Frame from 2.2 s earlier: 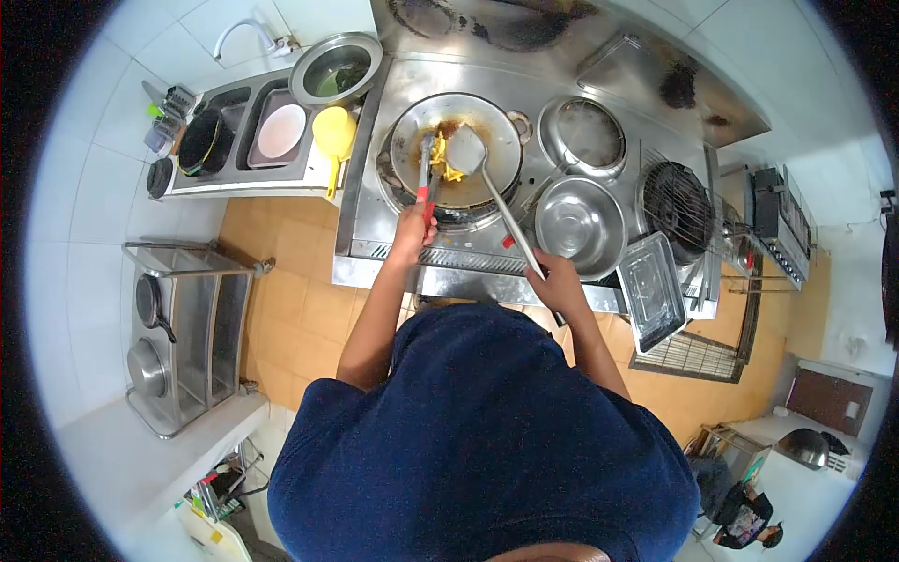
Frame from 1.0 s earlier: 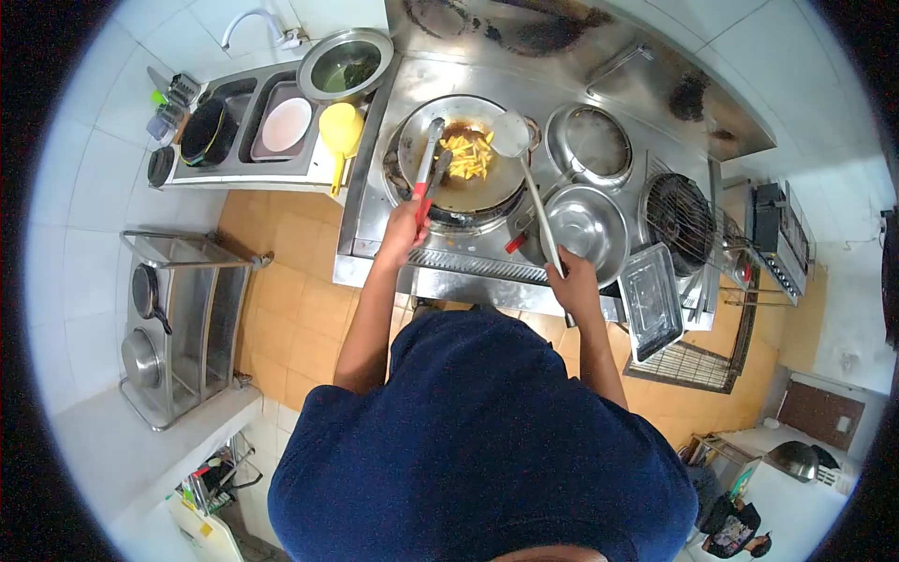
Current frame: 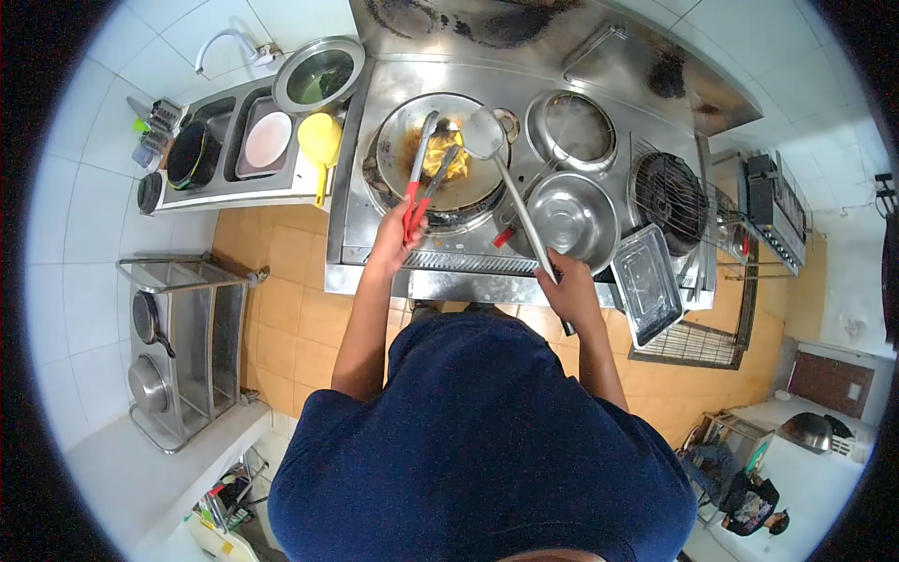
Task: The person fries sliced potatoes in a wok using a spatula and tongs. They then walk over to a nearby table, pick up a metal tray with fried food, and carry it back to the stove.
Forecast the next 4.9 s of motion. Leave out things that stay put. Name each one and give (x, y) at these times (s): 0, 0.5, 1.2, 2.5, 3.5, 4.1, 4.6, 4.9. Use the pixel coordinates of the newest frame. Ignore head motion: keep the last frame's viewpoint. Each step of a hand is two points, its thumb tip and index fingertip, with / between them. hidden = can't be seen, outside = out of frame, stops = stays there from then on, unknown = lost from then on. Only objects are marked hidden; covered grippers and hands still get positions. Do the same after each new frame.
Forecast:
long metal spatula: (517, 201) (505, 200) (499, 205) (518, 199) (524, 204) (532, 204) (541, 206) (543, 208)
metal tongs with red grips: (423, 176) (417, 181) (418, 177) (434, 172) (407, 188) (414, 180) (424, 193) (430, 191)
left hand: (407, 196)/(423, 209) (402, 199)/(420, 210) (404, 195)/(419, 207) (419, 192)/(431, 207) (391, 211)/(401, 225) (405, 216)/(394, 211) (423, 221)/(408, 212) (428, 220)/(410, 210)

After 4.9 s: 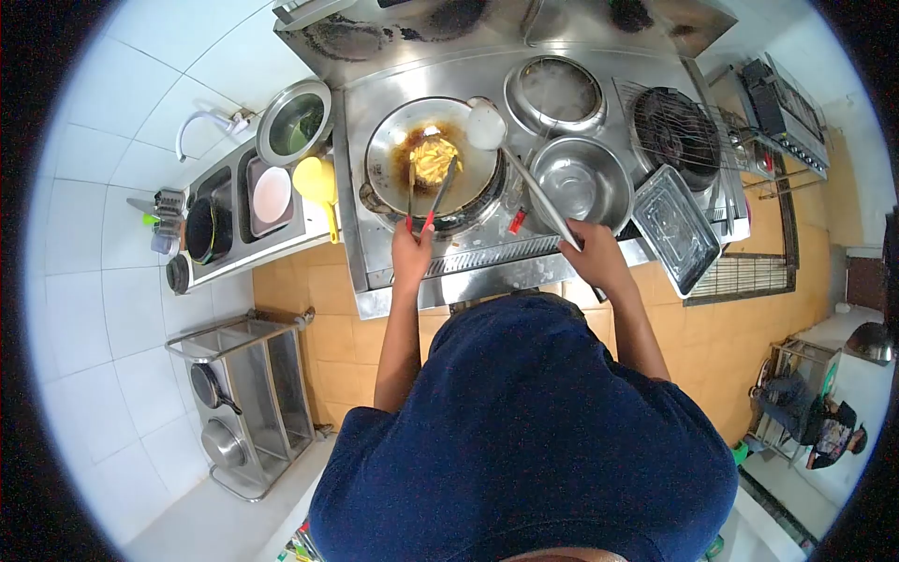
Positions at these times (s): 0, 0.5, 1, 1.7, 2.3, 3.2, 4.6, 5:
long metal spatula: (534, 185) (534, 189) (527, 182) (527, 180) (523, 168) (539, 163) (474, 207) (477, 198)
metal tongs with red grips: (426, 201) (427, 196) (422, 201) (422, 189) (423, 197) (416, 189) (384, 171) (387, 165)
sliced yellow potatoes: (433, 157) (435, 153) (430, 158) (428, 155) (435, 154) (447, 148) (407, 147) (408, 148)
left hand: (431, 229)/(413, 224) (430, 225)/(418, 214) (419, 226)/(407, 220) (420, 209)/(412, 211) (424, 226)/(414, 228) (417, 222)/(422, 229) (377, 200)/(384, 209) (378, 202)/(387, 209)
right hand: (565, 243)/(568, 229) (564, 245)/(567, 233) (566, 243)/(566, 227) (567, 241)/(568, 224) (571, 239)/(570, 217) (581, 214)/(576, 195) (507, 240)/(509, 234) (514, 248)/(517, 230)

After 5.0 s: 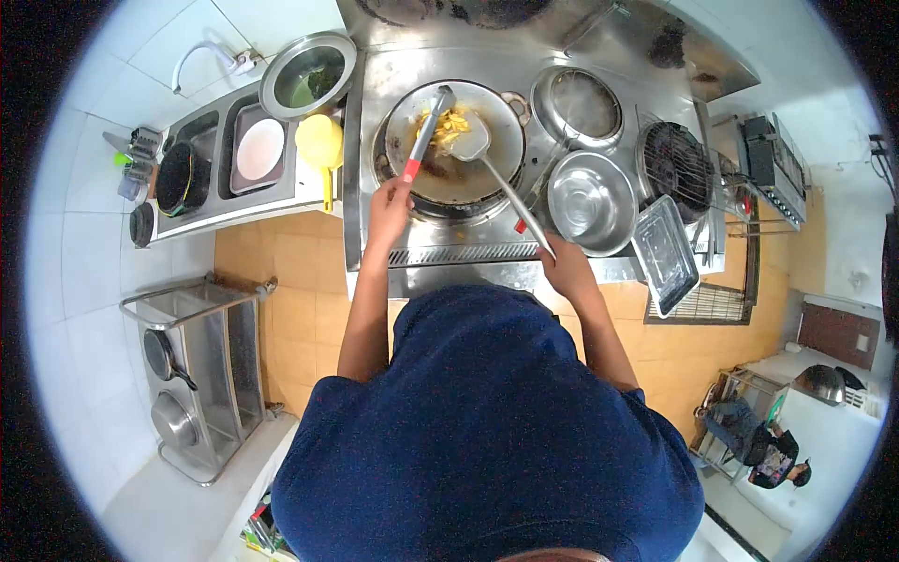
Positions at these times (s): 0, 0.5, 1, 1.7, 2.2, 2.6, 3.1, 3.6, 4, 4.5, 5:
long metal spatula: (511, 195) (546, 178) (514, 184) (512, 194) (544, 178) (517, 201) (523, 195) (527, 197) (513, 192) (562, 174) (538, 186)
metal tongs with red grips: (423, 140) (420, 164) (425, 170) (423, 169) (422, 170) (434, 174) (430, 174) (430, 174) (426, 175) (414, 163) (420, 158)
sliced yellow potatoes: (447, 128) (455, 145) (454, 154) (451, 157) (463, 143) (457, 158) (464, 150) (462, 149) (456, 160) (460, 147) (460, 147)
left hand: (407, 178)/(411, 187) (413, 194)/(416, 206) (418, 195)/(427, 216) (418, 193)/(418, 210) (413, 198)/(416, 220) (426, 197)/(429, 220) (416, 198)/(423, 223) (422, 197)/(418, 220) (417, 203)/(420, 229) (404, 196)/(403, 216) (413, 189)/(410, 205)
right hand: (542, 252)/(543, 234) (576, 231)/(580, 214) (556, 245)/(557, 221) (545, 248)/(548, 232) (577, 241)/(578, 217) (547, 256)/(550, 235) (568, 259)/(565, 236) (552, 257)/(556, 235) (553, 264)/(555, 238) (594, 249)/(597, 223) (573, 258)/(574, 236)

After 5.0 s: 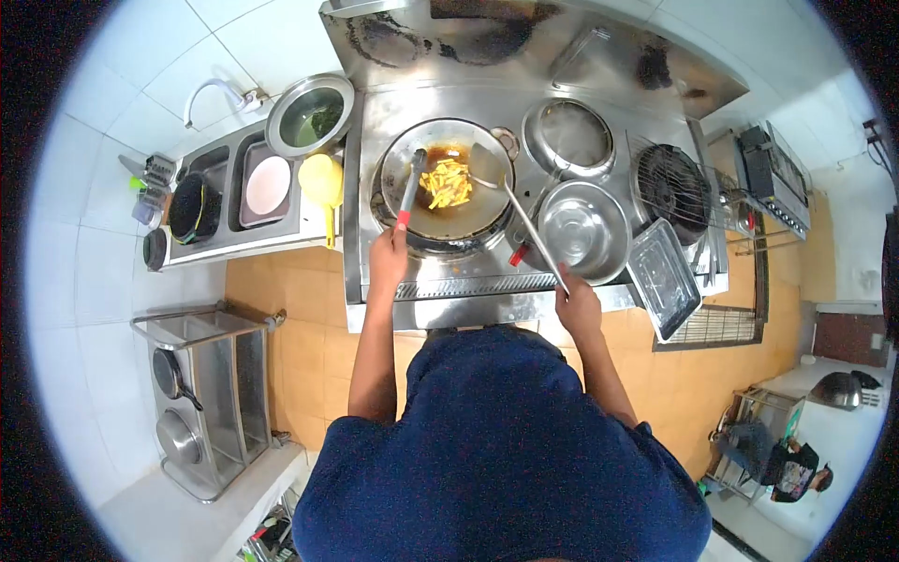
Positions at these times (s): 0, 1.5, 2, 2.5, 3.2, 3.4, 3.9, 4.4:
long metal spatula: (524, 218) (503, 228) (526, 223) (527, 211) (533, 217) (526, 232) (489, 232) (525, 233)
metal tongs with red grips: (409, 195) (429, 209) (422, 212) (422, 199) (408, 172) (411, 173) (417, 180) (407, 178)
left hand: (403, 225)/(401, 240) (415, 232)/(422, 255) (410, 239)/(414, 262) (402, 228)/(410, 251) (397, 202)/(394, 221) (398, 196)/(392, 215) (405, 199)/(401, 217) (394, 201)/(387, 219)
right hand: (562, 287)/(562, 265) (533, 296)/(535, 287) (545, 276)/(550, 270) (554, 275)/(561, 270) (601, 271)/(597, 256) (606, 275)/(591, 257) (538, 297)/(535, 268) (583, 291)/(576, 264)

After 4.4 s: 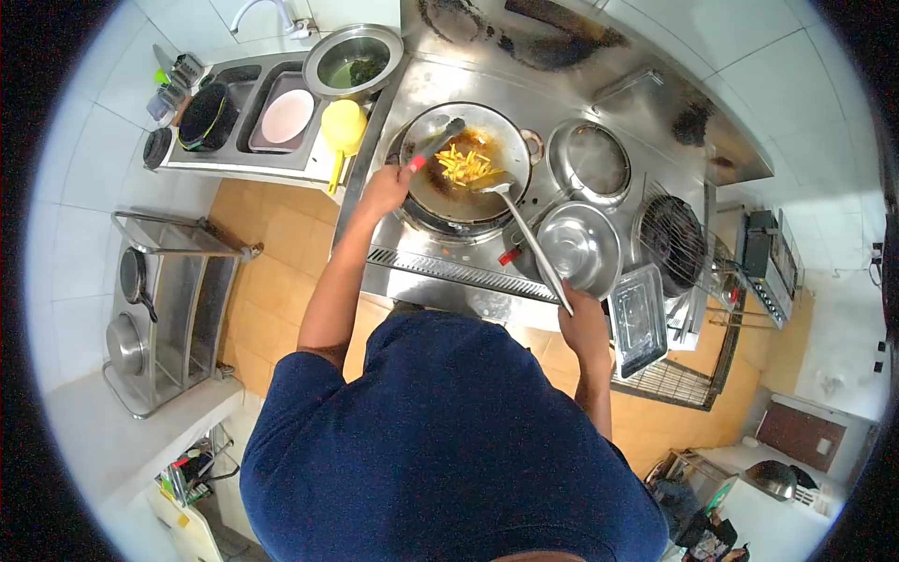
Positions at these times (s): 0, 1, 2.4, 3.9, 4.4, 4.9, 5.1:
long metal spatula: (528, 236) (528, 241) (550, 220) (527, 229) (510, 233) (490, 265) (488, 279)
metal tongs with red grips: (431, 149) (435, 165) (420, 164) (423, 170) (391, 254) (388, 263) (390, 264)
left hand: (412, 167)/(399, 182) (416, 184)/(403, 200) (391, 196)/(397, 202) (409, 223)/(415, 219) (406, 302)/(386, 288) (402, 300)/(386, 295) (411, 298)/(394, 295)
right hand: (567, 307)/(567, 280) (561, 312)/(564, 286) (543, 308)/(558, 285) (526, 309)/(537, 286) (525, 295)/(525, 299) (495, 319)/(498, 324) (483, 339)/(484, 343)

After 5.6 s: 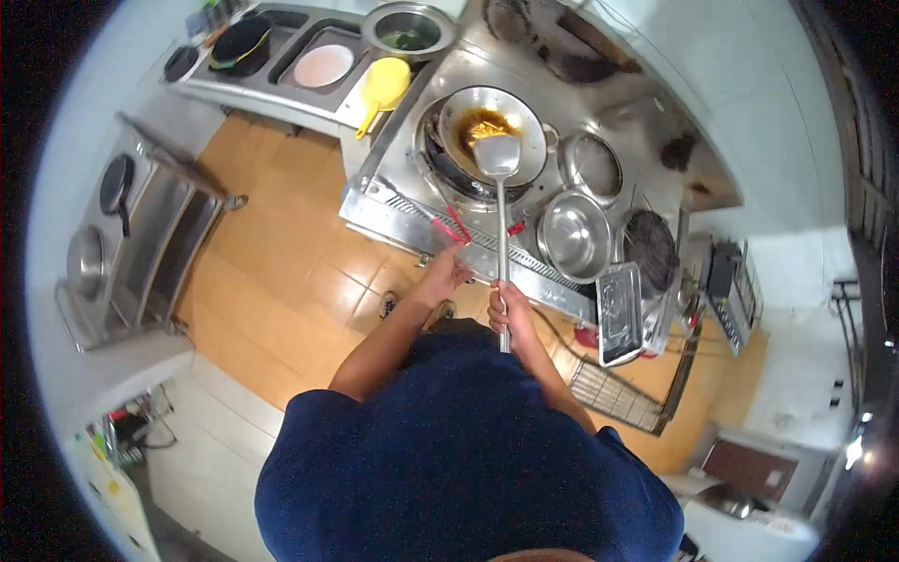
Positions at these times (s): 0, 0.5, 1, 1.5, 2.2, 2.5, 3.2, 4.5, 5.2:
long metal spatula: (501, 232) (483, 254) (442, 382) (437, 480) (462, 519) (494, 518) (501, 539) (492, 539) (515, 526)
left hand: (460, 243)/(463, 253) (504, 296)/(505, 297) (485, 383)/(483, 379) (476, 460)/(473, 458) (486, 519)/(486, 512) (507, 522)/(505, 514) outside outside outside
right hand: (503, 283)/(494, 288) (507, 289)/(501, 309) (481, 382)/(489, 395) (474, 474)/(488, 475) (491, 524)/(492, 526) (518, 533)/(514, 534) (504, 551)/(509, 549) (499, 550)/(503, 549) (522, 538)/(526, 535)

